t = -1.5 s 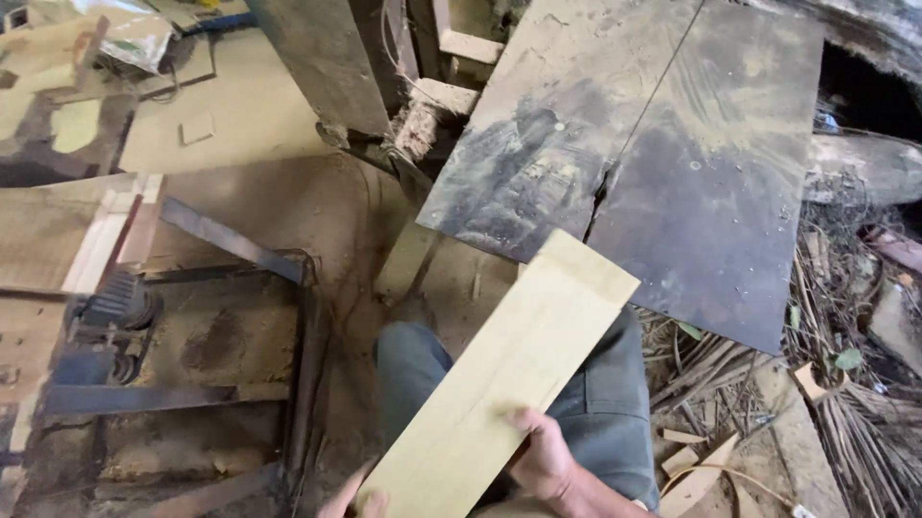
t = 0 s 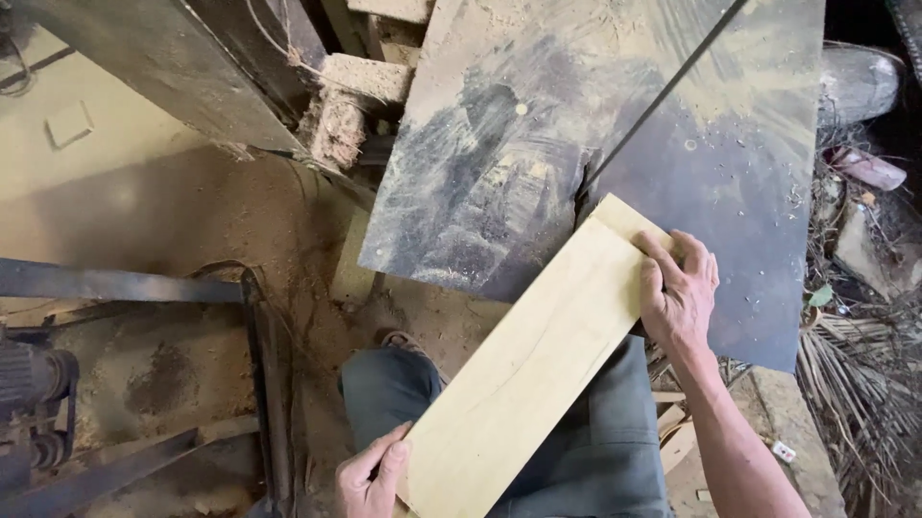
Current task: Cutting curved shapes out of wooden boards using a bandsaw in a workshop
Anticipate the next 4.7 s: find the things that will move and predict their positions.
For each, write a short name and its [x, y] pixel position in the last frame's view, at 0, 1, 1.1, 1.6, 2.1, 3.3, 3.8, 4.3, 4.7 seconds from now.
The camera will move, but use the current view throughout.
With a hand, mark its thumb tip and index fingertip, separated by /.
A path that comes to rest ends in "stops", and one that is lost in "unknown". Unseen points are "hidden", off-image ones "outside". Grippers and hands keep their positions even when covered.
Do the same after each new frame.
pale wooden board with stepped ends: [536, 368] [573, 334] [574, 333] [579, 333] [582, 331] [574, 323] [571, 322] [567, 320] [561, 317]
left hand: [403, 445]/[409, 431] [457, 434]/[459, 413] [459, 435]/[460, 414] [470, 440]/[470, 415] [476, 440]/[475, 414] [464, 428]/[464, 404] [460, 420]/[461, 394] [444, 412]/[449, 390] [432, 405]/[438, 385]
right hand: [652, 263]/[639, 238] [668, 210]/[652, 187] [668, 209]/[652, 186] [667, 202]/[650, 182] [667, 197]/[648, 178] [669, 197]/[652, 178] [669, 196]/[654, 177] [658, 202]/[652, 183] [655, 203]/[652, 184]

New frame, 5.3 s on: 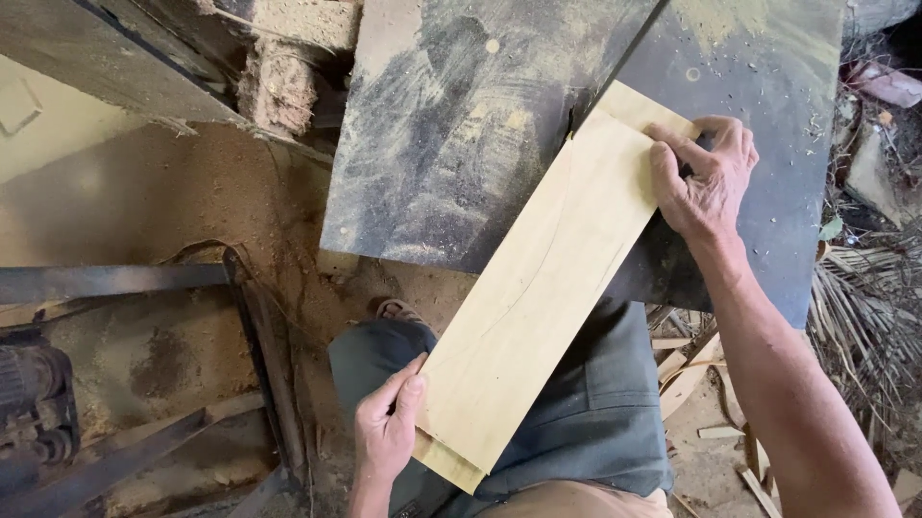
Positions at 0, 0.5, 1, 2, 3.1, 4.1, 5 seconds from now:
pale wooden board with stepped ends: [550, 286] [552, 286] [548, 280] [546, 274] [547, 270] [546, 262] [547, 253]
left hand: [417, 383]/[423, 360] [418, 382]/[425, 358] [413, 376]/[419, 353] [409, 367]/[417, 345] [410, 360]/[417, 337] [410, 349]/[416, 328] [411, 343]/[416, 325]
right hand: [659, 146]/[650, 124] [661, 143]/[653, 121] [656, 145]/[653, 122] [664, 141]/[654, 118] [669, 136]/[657, 113] [672, 130]/[661, 107] [674, 124]/[661, 101]

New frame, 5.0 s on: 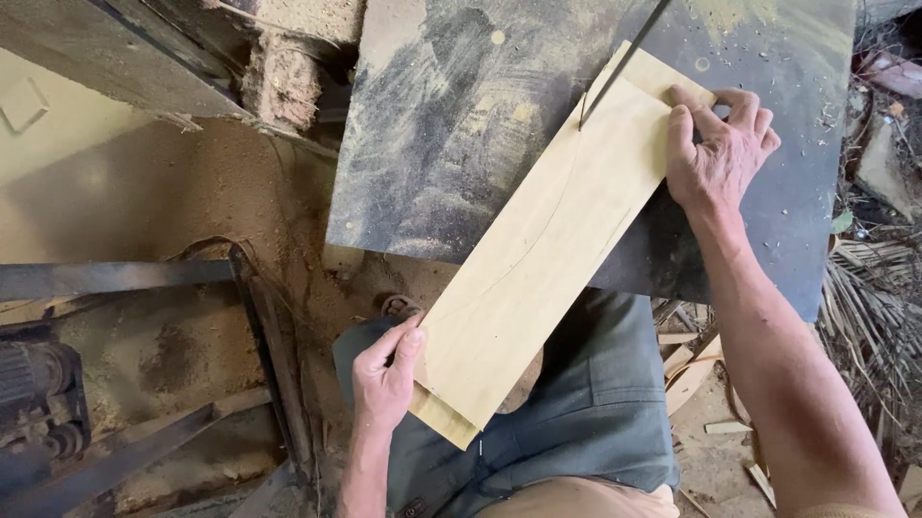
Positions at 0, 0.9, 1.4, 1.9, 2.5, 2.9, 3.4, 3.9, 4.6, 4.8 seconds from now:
pale wooden board with stepped ends: [553, 246] [557, 239] [559, 235] [559, 231] [563, 225] [567, 221] [570, 214] [571, 217] [573, 210] [574, 208]
left hand: [417, 336]/[422, 319] [422, 332]/[427, 313] [426, 330]/[431, 309] [430, 329]/[434, 310] [434, 325]/[438, 306] [437, 322]/[440, 302] [444, 322]/[443, 301] [461, 324]/[459, 291] [464, 316]/[461, 287] [466, 315]/[463, 287]
right hand: [683, 114]/[669, 91] [686, 105]/[669, 85] [688, 99]/[670, 82] [691, 94]/[671, 77] [691, 87]/[674, 68] [691, 81]/[675, 62] [693, 70]/[675, 54] [630, 158]/[672, 118] [630, 151]/[671, 107] [631, 149]/[671, 103]

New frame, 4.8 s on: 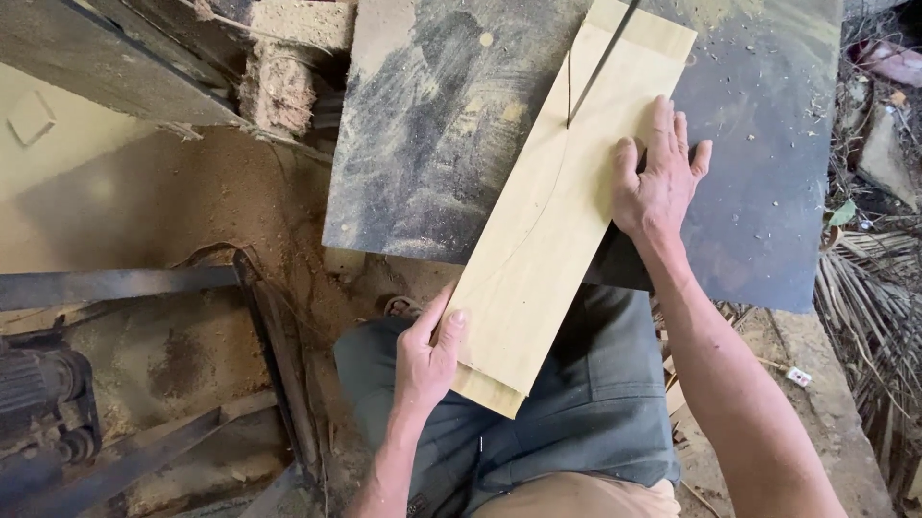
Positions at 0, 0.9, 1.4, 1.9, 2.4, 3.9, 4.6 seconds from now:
pale wooden board with stepped ends: [566, 206] [569, 199] [573, 195] [574, 191] [574, 186] [575, 176] [575, 171]
left hand: [462, 313]/[458, 286] [467, 312]/[459, 280] [470, 311]/[461, 279] [474, 308]/[464, 275] [477, 304]/[466, 274] [480, 297]/[468, 266] [484, 293]/[471, 262]
right hand: [622, 146]/[661, 99] [630, 134]/[662, 86] [631, 129]/[662, 80] [630, 123]/[659, 74] [630, 118]/[658, 69] [634, 108]/[660, 59] [633, 100]/[658, 51]

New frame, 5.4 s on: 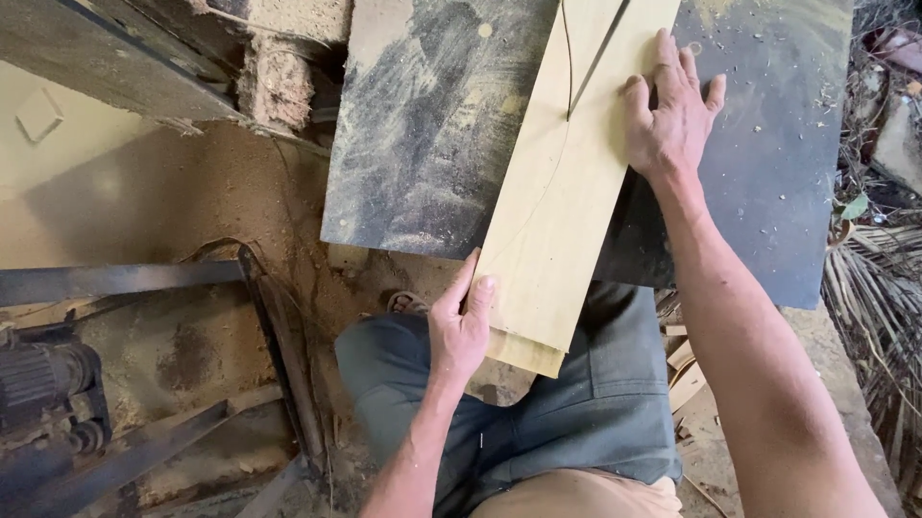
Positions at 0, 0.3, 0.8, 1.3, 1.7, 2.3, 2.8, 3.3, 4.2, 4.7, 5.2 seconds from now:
pale wooden board with stepped ends: [579, 157] [579, 155] [580, 153] [583, 147] [582, 143] [580, 145] [582, 141] [582, 138] [584, 134] [584, 129] [586, 125]
left hand: [488, 284]/[475, 252] [490, 282]/[476, 251] [494, 284]/[481, 253] [497, 278]/[483, 248] [499, 276]/[486, 246] [495, 277]/[479, 244] [494, 270]/[480, 240] [496, 268]/[482, 238] [502, 264]/[487, 236] [505, 261]/[490, 232] [508, 258]/[491, 230]
right hand: [639, 84]/[664, 31] [639, 79]/[663, 29] [640, 76]/[658, 27] [639, 70]/[656, 21] [642, 66]/[651, 16] [640, 68]/[663, 18] [648, 62]/[666, 17] [649, 59]/[663, 13] [653, 50]/[657, 11] [650, 41]/[657, 0] [651, 39]/outside

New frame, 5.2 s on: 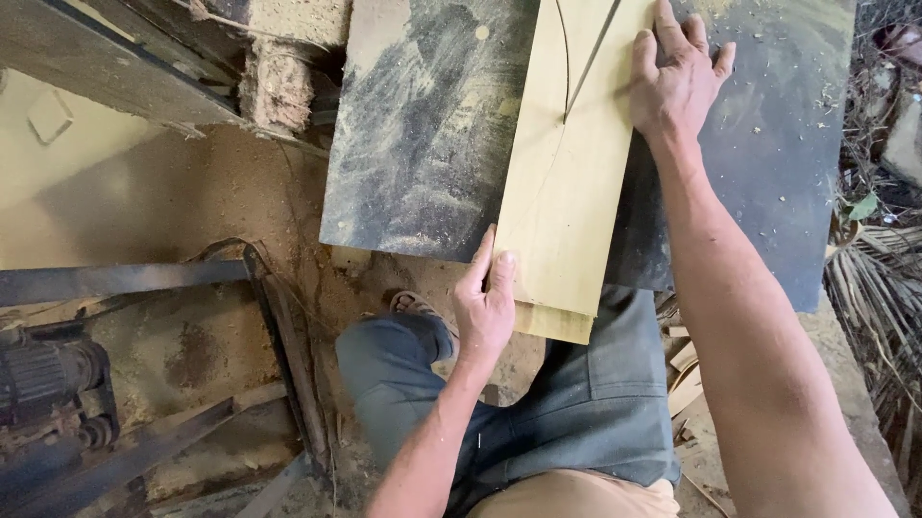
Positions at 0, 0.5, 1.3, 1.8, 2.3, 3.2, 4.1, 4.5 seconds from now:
pale wooden board with stepped ends: [583, 127] [582, 121] [582, 115] [582, 110] [570, 116] [573, 108] stops
left hand: [505, 259]/[489, 231] [511, 253]/[492, 226] [516, 245]/[498, 219] [519, 240]/[501, 215] [522, 232]/[508, 210] [550, 276]/[509, 228] [556, 268]/[512, 218] [557, 267]/[513, 215]
right hand: [649, 39]/outside [648, 30]/outside [648, 18]/outside [645, 13]/outside [602, 110]/[617, 62] [581, 294]/[608, 186] stops

